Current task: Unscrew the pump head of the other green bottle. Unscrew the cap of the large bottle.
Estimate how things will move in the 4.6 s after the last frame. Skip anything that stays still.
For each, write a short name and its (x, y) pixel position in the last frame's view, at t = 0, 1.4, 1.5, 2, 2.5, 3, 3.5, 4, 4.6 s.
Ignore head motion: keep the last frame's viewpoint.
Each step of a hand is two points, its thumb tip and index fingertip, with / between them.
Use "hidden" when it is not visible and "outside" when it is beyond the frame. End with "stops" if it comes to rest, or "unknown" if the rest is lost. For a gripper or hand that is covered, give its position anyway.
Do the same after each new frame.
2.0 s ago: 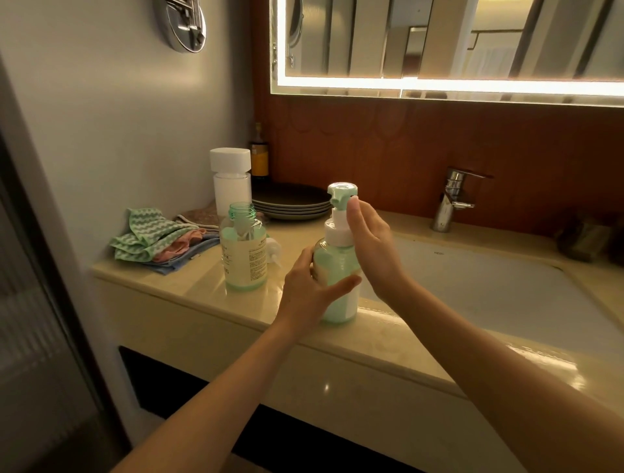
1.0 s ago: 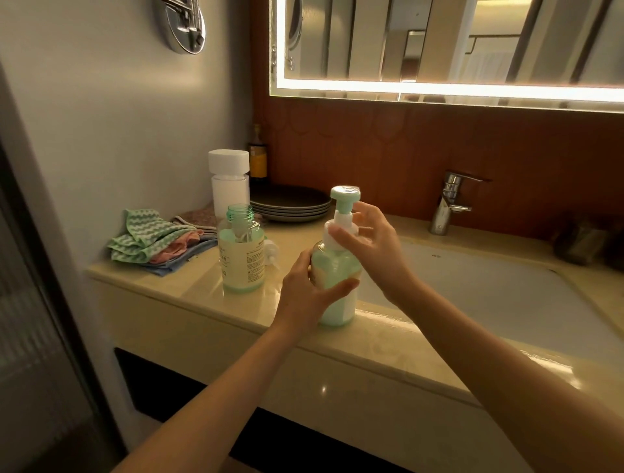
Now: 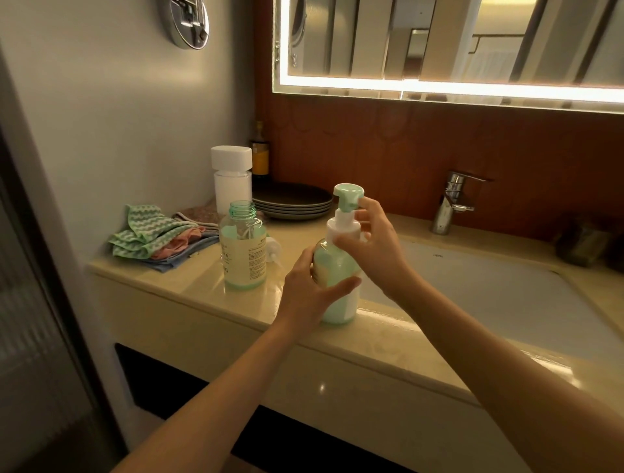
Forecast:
green soap bottle: (337, 278) (296, 231) (295, 226) (295, 223) (292, 230) stops
green and white pump head: (346, 213) (343, 218) (329, 222) hidden hidden hidden hidden hidden hidden
large clear bottle with yellowish liquid: (233, 198) (233, 198) (233, 198) (233, 198) (233, 198) (233, 198) (215, 172) (308, 125) (385, 273)
white bottle cap: (232, 158) (232, 158) (232, 158) (232, 158) (232, 158) (232, 158) (216, 111) (308, 27) (392, 195)
left hand: (359, 275)/(328, 240) (316, 227)/(277, 210) (315, 222)/(272, 207) (319, 218)/(268, 195) (280, 168)/(259, 148) (237, 191)/(217, 174) (229, 156)/(215, 139) (321, 99)/(308, 78) (400, 250)/(387, 218)
right hand: (329, 228)/(348, 193) (330, 218)/(335, 227) (316, 219)/(323, 229) (309, 219)/(316, 233) (320, 157)/(315, 165) (235, 133)/(248, 130) (214, 94)/(224, 101) outside/(314, 12) (376, 183)/(398, 174)

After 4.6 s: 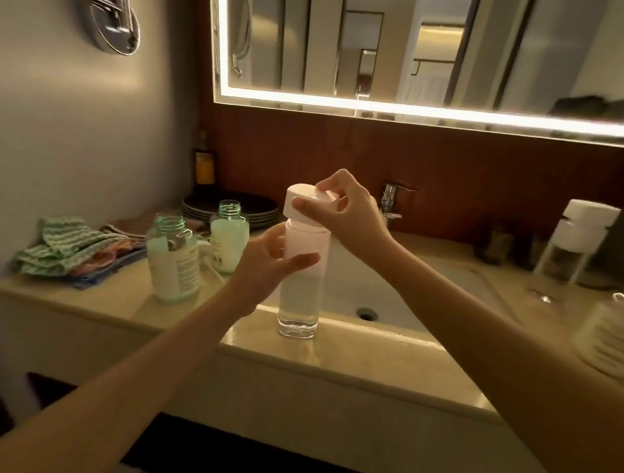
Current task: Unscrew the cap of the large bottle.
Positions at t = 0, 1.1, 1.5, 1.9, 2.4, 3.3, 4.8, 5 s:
large clear bottle with yellowish liquid: (303, 278) (303, 278) (303, 278) (303, 279) (303, 279) (303, 279) (253, 264) (254, 264)
white bottle cap: (308, 204) (305, 203) (305, 203) (308, 204) (309, 204) (308, 204) (302, 302) (296, 312)
left hand: (318, 255)/(309, 226) (320, 253)/(303, 227) (317, 253)/(301, 226) (316, 256)/(301, 226) (316, 256)/(302, 225) (316, 255)/(303, 226) (266, 243)/(244, 212) (265, 240)/(218, 203)
right hand: (292, 193)/(316, 185) (273, 203)/(290, 182) (272, 195)/(304, 174) (272, 195)/(295, 164) (269, 188)/(299, 165) (271, 190)/(288, 167) (279, 312)/(300, 265) (273, 325)/(287, 276)

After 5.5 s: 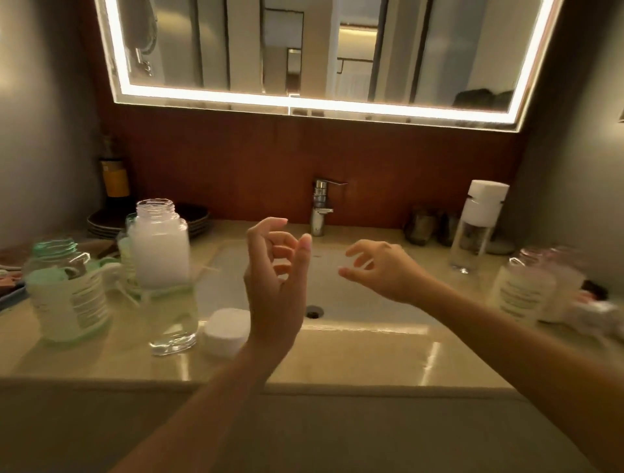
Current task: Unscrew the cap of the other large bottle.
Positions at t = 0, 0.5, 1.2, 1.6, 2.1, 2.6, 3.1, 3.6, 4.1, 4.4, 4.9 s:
large clear bottle with pinkish liquid: (473, 237) (473, 237) (474, 230) (448, 247) (413, 289) stops
white bottle cap: (487, 191) (493, 187) (476, 189) (451, 196) (418, 213) stops
left hand: (307, 235)/(287, 221) (453, 206)/(440, 200) (486, 228)/(466, 205) (461, 242)/(441, 213) (433, 277)/(409, 233) (427, 283)/(400, 235) stops
right hand: (332, 266)/(340, 251) (487, 183)/(491, 182) (468, 189)/(480, 177) (441, 196)/(453, 182) (401, 218)/(417, 194) (386, 204)/(408, 180) (382, 207)/(403, 186) (382, 203)/(400, 180) (387, 202)/(396, 186) (394, 217)/(391, 199) (391, 209)/(385, 194)

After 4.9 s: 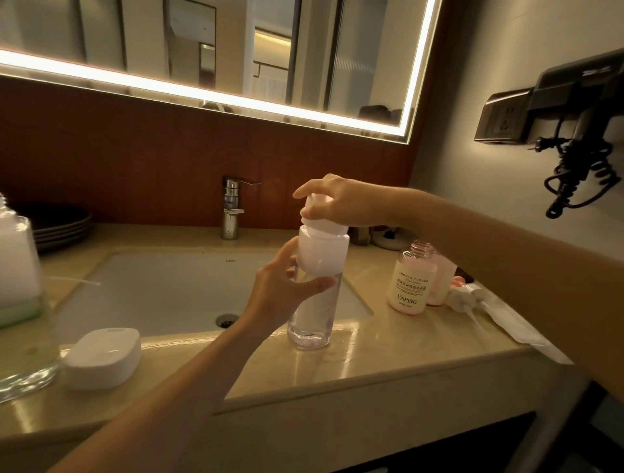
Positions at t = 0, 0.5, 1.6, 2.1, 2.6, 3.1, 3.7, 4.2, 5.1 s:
right hand: (296, 206)/(291, 191) (294, 214)/(293, 197) (292, 196)/(303, 176) (294, 193)/(314, 172) (287, 203)/(308, 175) (288, 206)/(308, 179) (285, 208)/(314, 187) (286, 205)/(310, 180) (284, 201)/(312, 177)

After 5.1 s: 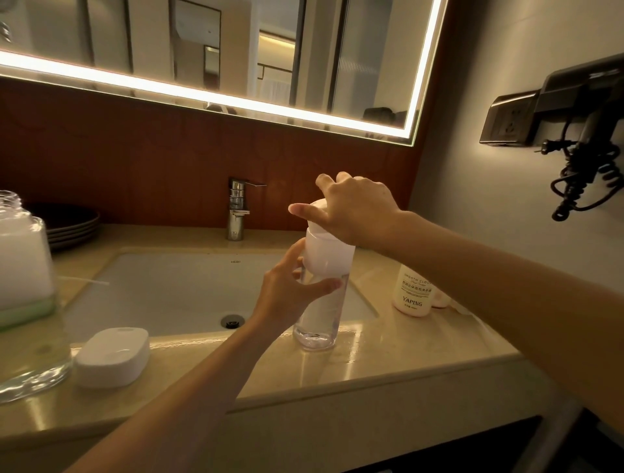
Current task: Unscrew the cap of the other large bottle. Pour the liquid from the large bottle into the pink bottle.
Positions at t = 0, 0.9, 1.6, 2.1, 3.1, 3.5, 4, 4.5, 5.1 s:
large clear bottle with pinkish liquid: (323, 290) (323, 290) (323, 289) (323, 287) (328, 283) (328, 282) (266, 260) (277, 260) (292, 243)
white bottle cap: (327, 214) (325, 213) (333, 213) (366, 266) (401, 321) stops
pink labeled soap bottle: (415, 285) (415, 285) (415, 285) (415, 285) (427, 282) (425, 265) (351, 297) (371, 304) (382, 301)
left hand: (341, 278)/(315, 234) (341, 278)/(315, 234) (339, 278)/(314, 233) (339, 281)/(314, 233) (347, 277)/(319, 234) (346, 272)/(320, 231) (287, 252)/(259, 210) (303, 266)/(282, 217) (311, 258)/(306, 214)
right hand: (292, 203)/(319, 179) (297, 209)/(320, 188) (311, 218)/(304, 197) (345, 273)/(363, 244) (397, 266)/(443, 252) (391, 249)/(432, 231) (313, 269)/(345, 249) (327, 292)/(365, 261) (326, 289)/(367, 264)

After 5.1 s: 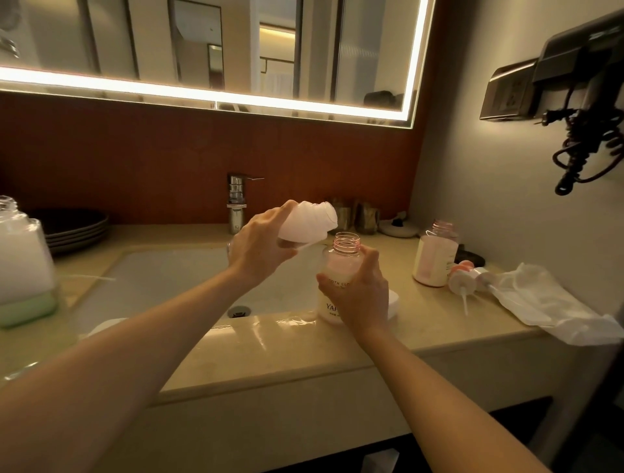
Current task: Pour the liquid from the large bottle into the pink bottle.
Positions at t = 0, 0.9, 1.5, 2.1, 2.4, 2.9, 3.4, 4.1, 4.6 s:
large clear bottle with pinkish liquid: (281, 232) (283, 222) (285, 222) (285, 219) stops
left hand: (300, 246)/(293, 203) (298, 242)/(306, 201) stops

